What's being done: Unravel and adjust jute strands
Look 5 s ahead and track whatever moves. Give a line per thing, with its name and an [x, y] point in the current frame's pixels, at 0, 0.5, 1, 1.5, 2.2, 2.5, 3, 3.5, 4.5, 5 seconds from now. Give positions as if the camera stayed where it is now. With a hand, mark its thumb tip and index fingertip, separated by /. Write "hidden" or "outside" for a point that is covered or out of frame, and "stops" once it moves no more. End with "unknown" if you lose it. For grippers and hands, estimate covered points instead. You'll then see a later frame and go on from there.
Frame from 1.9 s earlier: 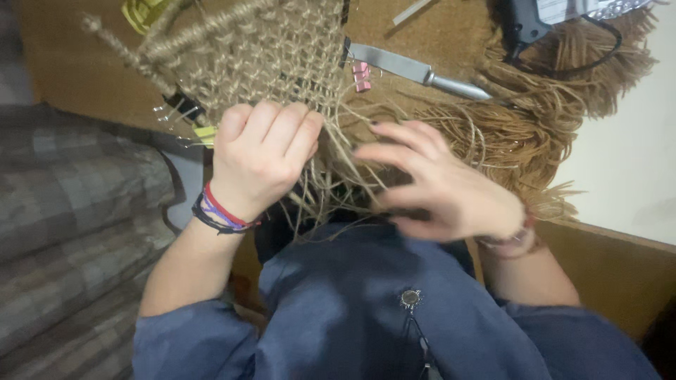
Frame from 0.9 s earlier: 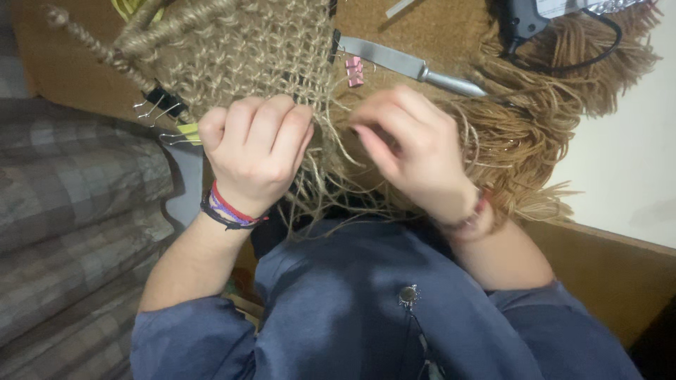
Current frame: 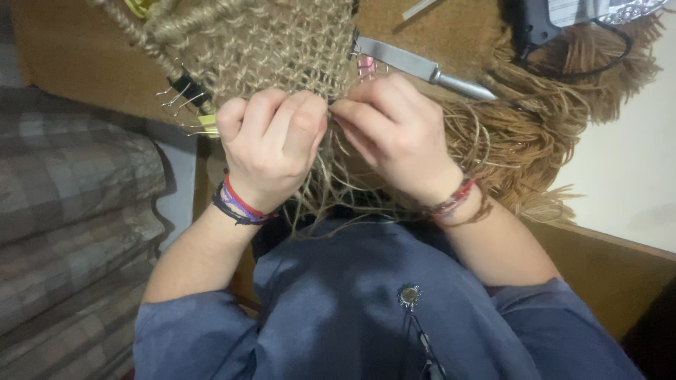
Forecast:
woven jute macrame piece with loose strands: [277, 58] [277, 56] [276, 57] [277, 56] [278, 60] [269, 63] [282, 72] [242, 83] [245, 89] [217, 79]
left hand: [320, 107]/[319, 101] [321, 107]/[319, 101] [311, 107]/[324, 97] [312, 93]/[325, 88] [350, 111]/[355, 118] [342, 189]/[340, 187] [316, 164]/[324, 142] [236, 167]/[196, 172] [219, 182]/[239, 169] [246, 127]/[249, 128]
right hand: [335, 117]/[337, 106] [335, 112]/[338, 98] [346, 124]/[348, 113] [371, 201]/[384, 196] [451, 254]/[436, 221] [395, 169]/[400, 144] [347, 130]/[356, 133] [326, 142]/[328, 143] [323, 161]/[317, 159] [333, 161]/[309, 129]

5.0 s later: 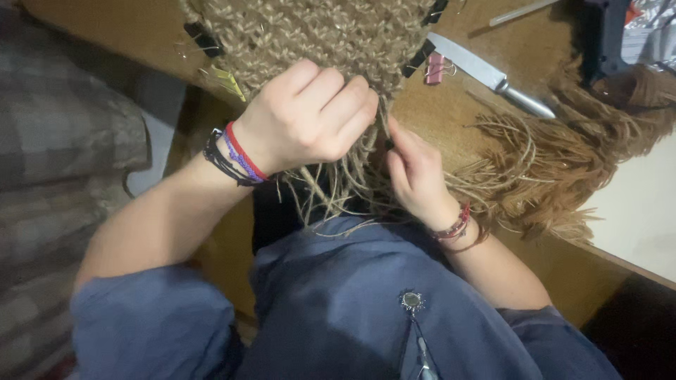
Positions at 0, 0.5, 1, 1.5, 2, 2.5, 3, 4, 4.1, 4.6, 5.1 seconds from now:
woven jute macrame piece with loose strands: [317, 40] [318, 50] [322, 54] [365, 52] [381, 44] [374, 34] [392, 25] [405, 27] [406, 27] [390, 28] [397, 29]
left hand: [373, 95]/[363, 97] [377, 126]/[371, 111] [383, 131]/[368, 118] [398, 112]/[391, 109] [464, 102]/[441, 96] [457, 103]/[448, 93] [459, 97]/[454, 77] [449, 84]/[444, 71] [454, 80]/[443, 74] [446, 78]/[440, 77] [431, 72]/[430, 87]
right hand: [396, 152]/[379, 115] [407, 163]/[391, 127] [408, 156]/[389, 146] [429, 152]/[405, 156] [435, 142]/[437, 155] [444, 146]/[444, 143] [492, 99]/[490, 94] [472, 88]/[463, 72] [462, 85]/[459, 79] [464, 194]/[456, 186] [572, 284]/[549, 280]

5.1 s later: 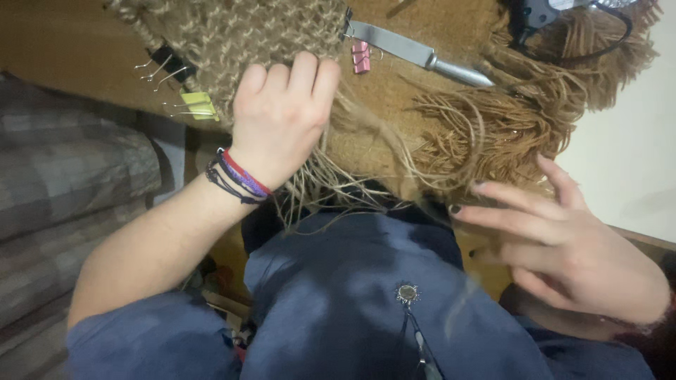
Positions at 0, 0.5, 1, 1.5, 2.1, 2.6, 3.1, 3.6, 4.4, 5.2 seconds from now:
woven jute macrame piece with loose strands: [259, 37] [262, 31] [259, 34] [262, 35] [262, 33] [260, 42] [261, 46] [271, 52] [230, 71] [251, 74]
left hand: [309, 70]/[316, 84] [329, 63]/[330, 66] [320, 73]/[322, 80] [318, 72]/[324, 76] [312, 70]/[317, 85] [351, 76]/[347, 76] [347, 185]/[352, 184] [301, 206]/[307, 189] [205, 142]/[222, 129] [237, 167]/[185, 138]
right hand: [506, 266]/[485, 264] [378, 80]/[364, 79] [351, 72]/[349, 69] [348, 90]/[343, 77] [364, 164]/[384, 167] [431, 254]/[416, 225] [405, 205]/[393, 188] [337, 201]/[338, 200] [276, 135]/[277, 114] [276, 147]/[325, 100]

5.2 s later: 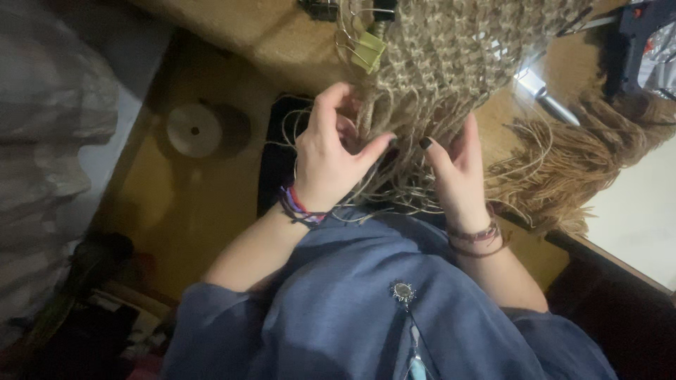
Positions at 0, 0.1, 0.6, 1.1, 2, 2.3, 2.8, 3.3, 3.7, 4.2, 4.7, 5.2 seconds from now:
woven jute macrame piece with loose strands: [449, 47] [449, 47] [399, 52] [417, 52] [477, 60] [470, 57] [464, 51] [475, 49] [476, 51] [486, 50] [480, 50] [472, 46]
left hand: [389, 135]/[347, 89] [369, 126]/[349, 103] [380, 157]/[366, 115] [407, 160]/[394, 165] [445, 175]/[429, 206] [445, 188]/[416, 208] [484, 115]/[472, 102] [467, 129]/[471, 112] [488, 133]/[490, 112] [481, 94]/[473, 86] [454, 96]/[457, 90] [491, 82]/[474, 75]
right hand: [421, 126]/[471, 96] [422, 143]/[460, 99] [403, 170]/[427, 137] [401, 184]/[411, 178] [471, 128]/[452, 116] [463, 146]/[440, 143] [447, 202]/[468, 204] [498, 107]/[509, 102] [500, 100]/[505, 101] [509, 95]/[510, 90] [523, 86]/[518, 90] [520, 113]/[525, 104]

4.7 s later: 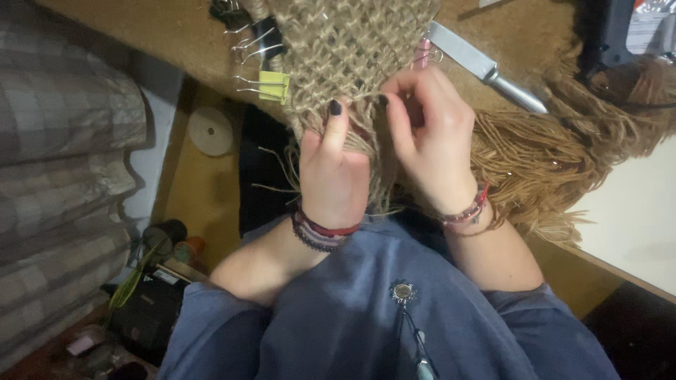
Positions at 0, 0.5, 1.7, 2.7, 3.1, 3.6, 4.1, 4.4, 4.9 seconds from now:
woven jute macrame piece with loose strands: [346, 55] [341, 51] [338, 49] [334, 50] [329, 49] [320, 48] [317, 46] [321, 49] [326, 51]
left hand: [336, 107]/[351, 97] [369, 88]/[360, 79] [385, 84]/[341, 46] [396, 92]/[368, 61] [382, 82]/[362, 54] [377, 88]/[368, 70] [355, 79]/[357, 111] [368, 102]/[356, 84] [362, 129]/[360, 105]
right hand: [393, 93]/[390, 98] [409, 120]/[405, 112] [408, 82]/[407, 72] [409, 101]/[403, 89] [438, 89]/[434, 73] [385, 103]/[387, 97] [388, 111]/[382, 96] [399, 98]/[398, 89] [410, 109]/[388, 101]

